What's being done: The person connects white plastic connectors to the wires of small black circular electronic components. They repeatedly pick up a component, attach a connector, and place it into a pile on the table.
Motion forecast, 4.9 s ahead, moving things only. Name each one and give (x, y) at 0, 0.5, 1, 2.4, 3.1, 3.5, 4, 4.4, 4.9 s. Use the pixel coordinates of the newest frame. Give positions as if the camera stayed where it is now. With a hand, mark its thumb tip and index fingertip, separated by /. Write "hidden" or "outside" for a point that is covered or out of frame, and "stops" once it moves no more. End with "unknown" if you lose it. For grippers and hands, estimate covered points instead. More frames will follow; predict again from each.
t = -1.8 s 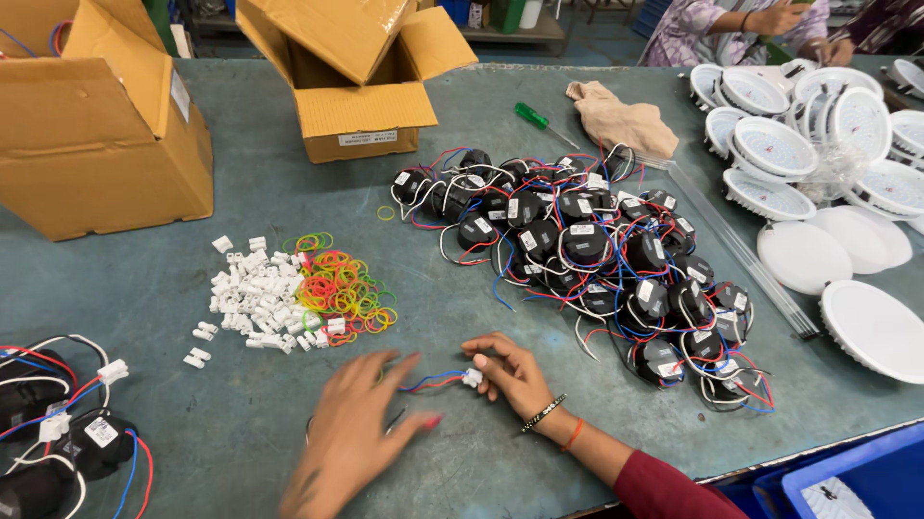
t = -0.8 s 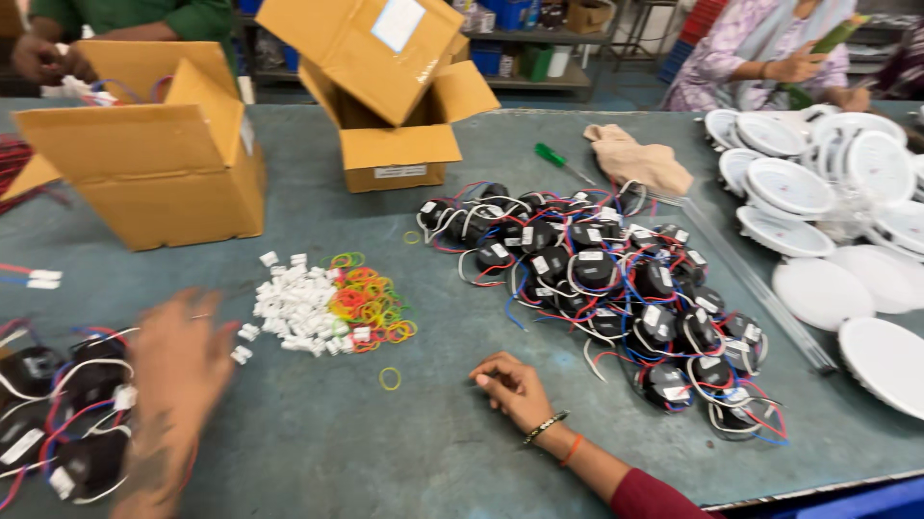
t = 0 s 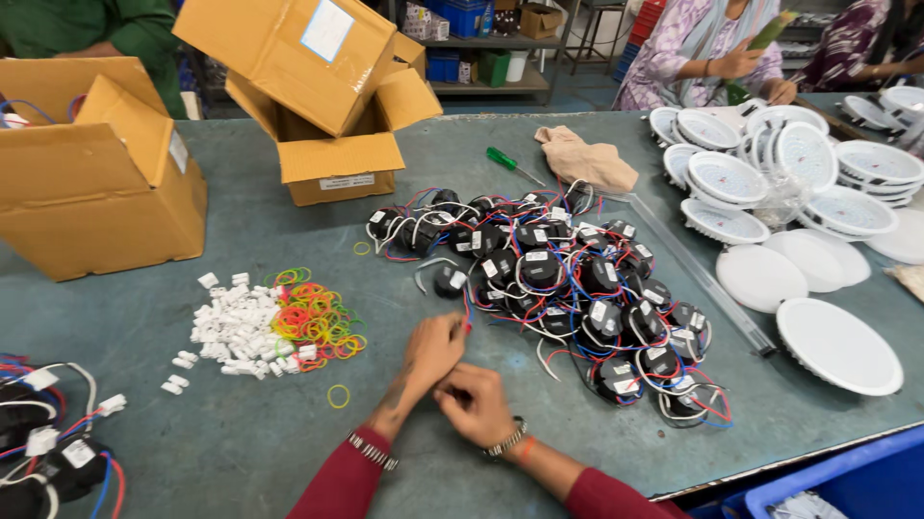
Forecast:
black round component with wires: (450, 280) (452, 348) (466, 335) (469, 336) (472, 331) (472, 330) (471, 330) (468, 331) (475, 334)
white plastic connector: (308, 352) (308, 352) (308, 352) (307, 329) (421, 370) (424, 367) (425, 369) stops
left hand: (463, 324)/(460, 329) (408, 389)/(416, 381) (402, 384)/(406, 389) (301, 336)/(295, 325) (405, 363)/(417, 359) (413, 368)/(424, 357) (418, 370)/(429, 359) (422, 372)/(431, 361) (427, 375)/(435, 365)
right hand: (440, 393)/(440, 389) (447, 390)/(429, 375) (443, 383)/(434, 347) (426, 384)/(430, 378) (439, 362)/(441, 355) (439, 369)/(438, 358) (441, 372)/(434, 363) (443, 373)/(435, 362) (440, 378)/(431, 369)

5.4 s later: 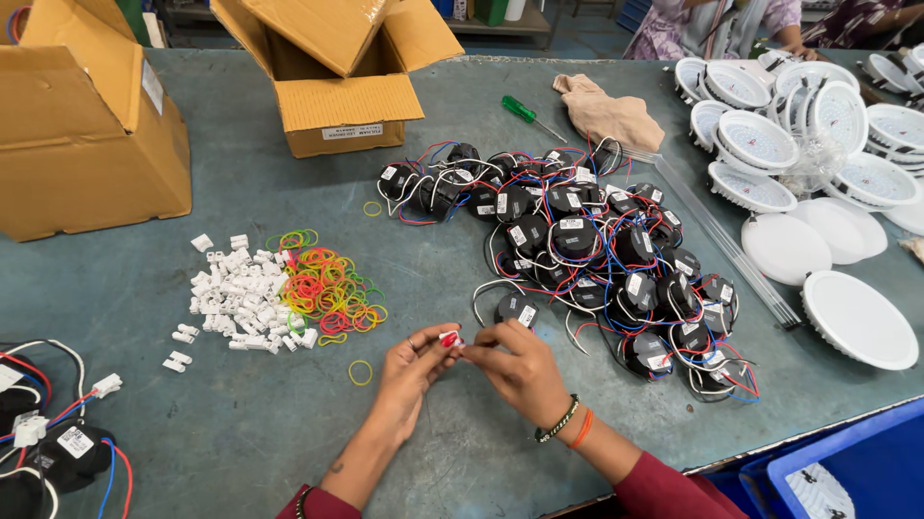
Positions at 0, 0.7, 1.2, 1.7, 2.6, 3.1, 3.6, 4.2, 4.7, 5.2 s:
black round component with wires: (515, 313) (513, 308) (513, 309) (459, 302) (364, 290) outside outside stops
white plastic connector: (450, 339) (461, 350) (459, 355) (459, 355) (192, 278) (19, 227) outside outside hidden hidden
handful of white plastic connectors: (241, 320) (241, 320) (241, 320) (241, 320) (241, 320) (241, 320) (242, 327) (385, 408) (454, 335) (454, 335)
left hand: (446, 341)/(457, 329) (450, 348)/(462, 340) (452, 351)/(462, 349) (449, 348)/(459, 344) (332, 302)/(349, 287) (44, 316)/outside (268, 331)/(234, 303) (416, 422)/(406, 378) (451, 309)/(454, 277) (566, 250)/(562, 217)
right hand: (479, 364)/(461, 347) (483, 348)/(486, 335) (476, 357)/(478, 343) (484, 348)/(484, 337) (467, 369)/(486, 287) (491, 386)/(477, 349) (490, 398)/(473, 370) (469, 414)/(451, 391) (481, 405)/(465, 372) (470, 422)/(461, 404)

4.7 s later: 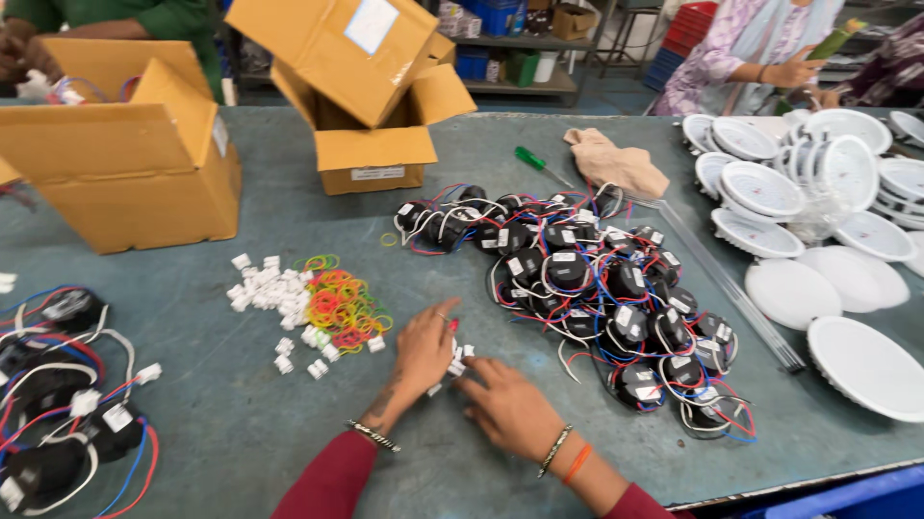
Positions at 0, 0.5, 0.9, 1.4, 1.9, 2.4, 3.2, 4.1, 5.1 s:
black round component with wires: (564, 268) (564, 265) (541, 240) (372, 364) (364, 401) (364, 410) hidden (309, 430) (320, 425)
white plastic connector: hidden hidden hidden hidden (474, 385) (458, 415) (455, 411) (474, 399) (489, 364)
left hand: (451, 327)/(455, 298) (561, 278)/(557, 248) (559, 246)/(542, 218) (386, 365)/(368, 338) (387, 410)/(383, 398) (390, 404)/(391, 399) (411, 406)/(418, 397) (426, 403)/(441, 390) (446, 381)/(453, 373)
right hand: (469, 413)/(455, 380) (461, 433)/(454, 416) (471, 414)/(453, 380) (485, 401)/(470, 388) (483, 396)/(476, 380) (424, 428)/(415, 412) (424, 415)/(420, 403) (455, 400)/(455, 408) (471, 366)/(467, 370)

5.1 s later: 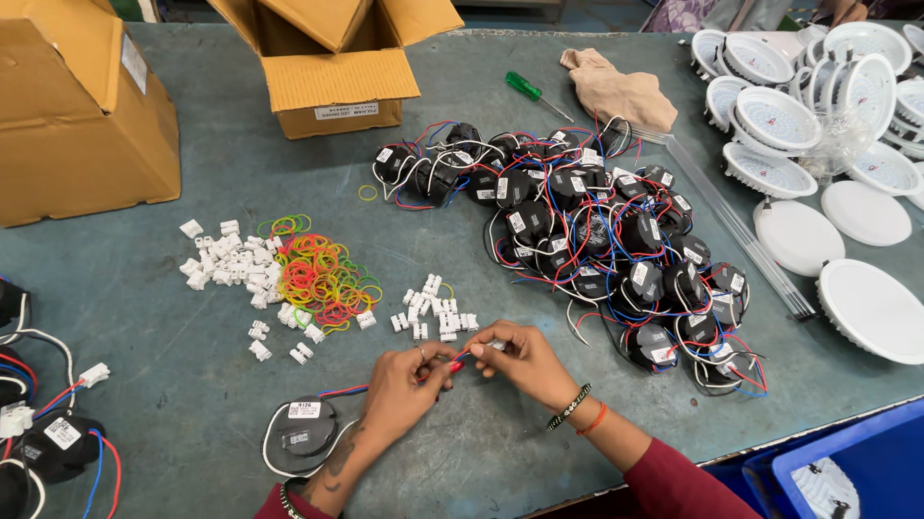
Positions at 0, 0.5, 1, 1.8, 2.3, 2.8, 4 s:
white plastic connector: (495, 346) (496, 355) (486, 351) (473, 350) (468, 348) (464, 344) (473, 346)
left hand: (448, 367)/(454, 357) (447, 365)/(455, 358) (443, 356)/(447, 349) (445, 362)/(451, 354) (447, 360)/(452, 360) (445, 361)/(452, 358) (417, 339)/(429, 316)
right hand: (475, 350)/(469, 353) (470, 364)/(466, 361) (485, 341)/(473, 341) (476, 358)/(466, 339) stops

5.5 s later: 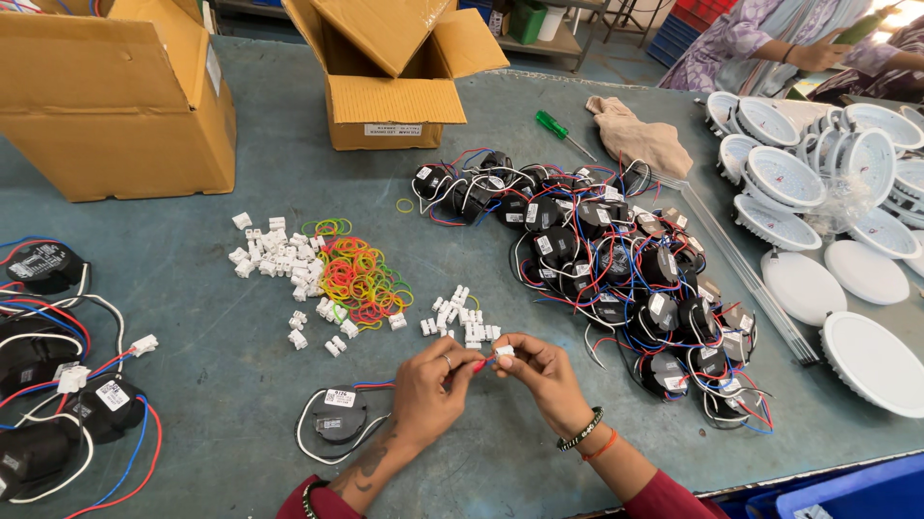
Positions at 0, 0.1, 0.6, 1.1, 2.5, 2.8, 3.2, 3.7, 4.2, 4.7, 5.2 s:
black round component with wires: (338, 415) (338, 415) (344, 415) (328, 398) (138, 323) stops
white plastic connector: (504, 353) (504, 355) (447, 348) (328, 485) (175, 398) stops
black round component with wires: (554, 245) (554, 245) (554, 245) (554, 245) (554, 245) (563, 238) (541, 234) (469, 322) (397, 382) (390, 412) (312, 418)
left hand: (474, 362)/(479, 357) (475, 365)/(480, 361) (465, 370)/(456, 339) (329, 426)/(357, 383) (463, 304)/(461, 289) (572, 255)/(557, 222) (553, 236)/(542, 207) (453, 296)/(498, 299) (374, 359)/(402, 380) (320, 356)/(322, 344) (385, 415)/(394, 384)
right hand: (502, 359)/(493, 350) (500, 363)/(493, 354) (514, 349)/(499, 339) (498, 377)/(489, 371) (541, 375)/(532, 359) (535, 378)/(532, 364) (550, 358)/(552, 338) (542, 359)/(535, 306) (508, 372)/(497, 377) (495, 373)/(488, 379) (512, 358)/(503, 359)

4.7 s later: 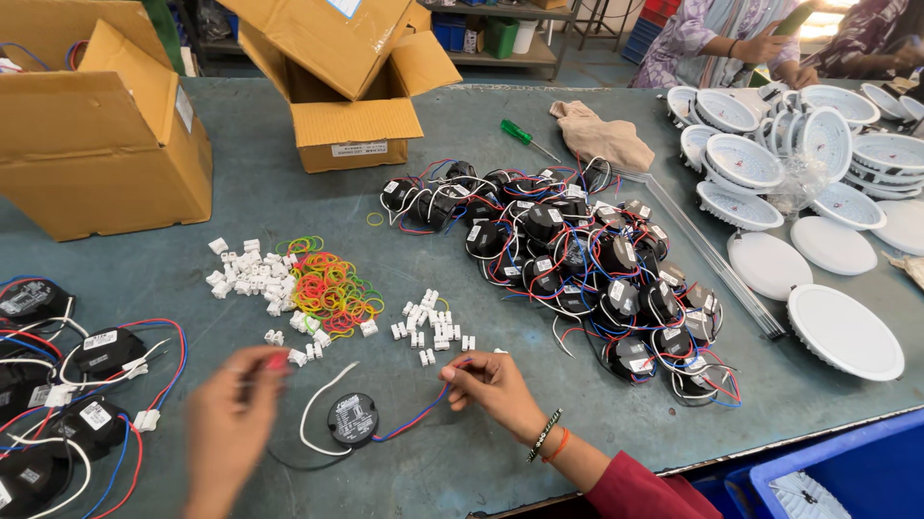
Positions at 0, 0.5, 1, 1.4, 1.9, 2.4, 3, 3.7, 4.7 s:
black round component with wires: (352, 418) (280, 430) (277, 432) (283, 426) stops
white plastic connector: (468, 343) (468, 343) (468, 343) (468, 343) (468, 343) (468, 343) (468, 343) (458, 352) (451, 356)
left hand: (279, 370)/(282, 359) (350, 422)/(357, 392) (399, 373)/(401, 330) (421, 377)/(429, 351) (433, 380)/(439, 368) (431, 374)/(441, 370) (421, 361)/(432, 356) (418, 356)/(425, 353) (428, 363)/(433, 364)
right hand: (448, 372)/(444, 379) (466, 357)/(460, 359) (443, 390)/(439, 356) (447, 380)/(439, 368) (465, 359)/(456, 358) (456, 359)/(450, 365) (472, 350)/(471, 321) (461, 354)/(454, 343) (447, 360)/(446, 334)

